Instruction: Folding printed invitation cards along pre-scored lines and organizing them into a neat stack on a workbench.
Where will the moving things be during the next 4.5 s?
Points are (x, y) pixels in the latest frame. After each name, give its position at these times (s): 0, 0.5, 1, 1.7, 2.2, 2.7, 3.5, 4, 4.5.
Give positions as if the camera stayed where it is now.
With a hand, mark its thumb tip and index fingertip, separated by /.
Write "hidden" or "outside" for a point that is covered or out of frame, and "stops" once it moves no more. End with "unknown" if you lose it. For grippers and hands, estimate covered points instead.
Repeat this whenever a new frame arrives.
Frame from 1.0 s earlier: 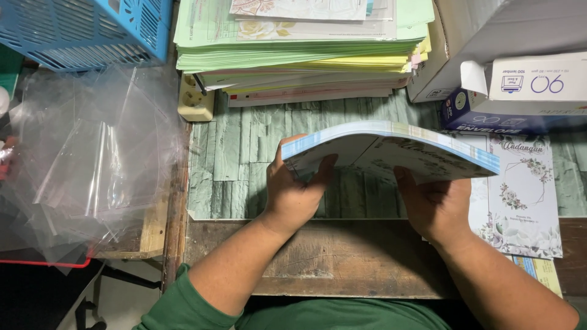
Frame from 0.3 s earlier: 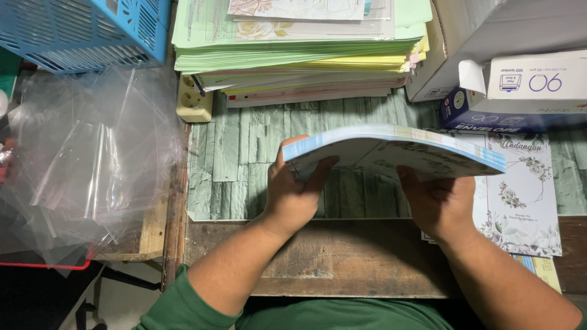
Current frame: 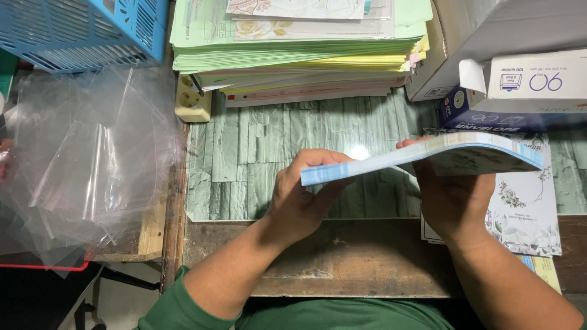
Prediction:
stack of floral invitation cards: (422, 156) (381, 152) (393, 153) (415, 168) (400, 175) (397, 146) (370, 123) (352, 168) (350, 171)
left hand: (345, 178)/(342, 164) (331, 157)/(325, 141) (336, 166)/(326, 151) (338, 177)/(328, 166) (342, 196)/(330, 176) (333, 173)/(329, 143) (321, 166)/(322, 175) (306, 172)/(304, 155) (308, 168)/(311, 152)
right hand: (413, 160)/(414, 148) (396, 187)/(394, 190) (406, 175)/(413, 158) (483, 167)/(414, 154) (449, 204)/(415, 168) (423, 173)/(442, 150) (470, 169)/(465, 138) (393, 173)/(391, 161) (386, 166)/(391, 152)

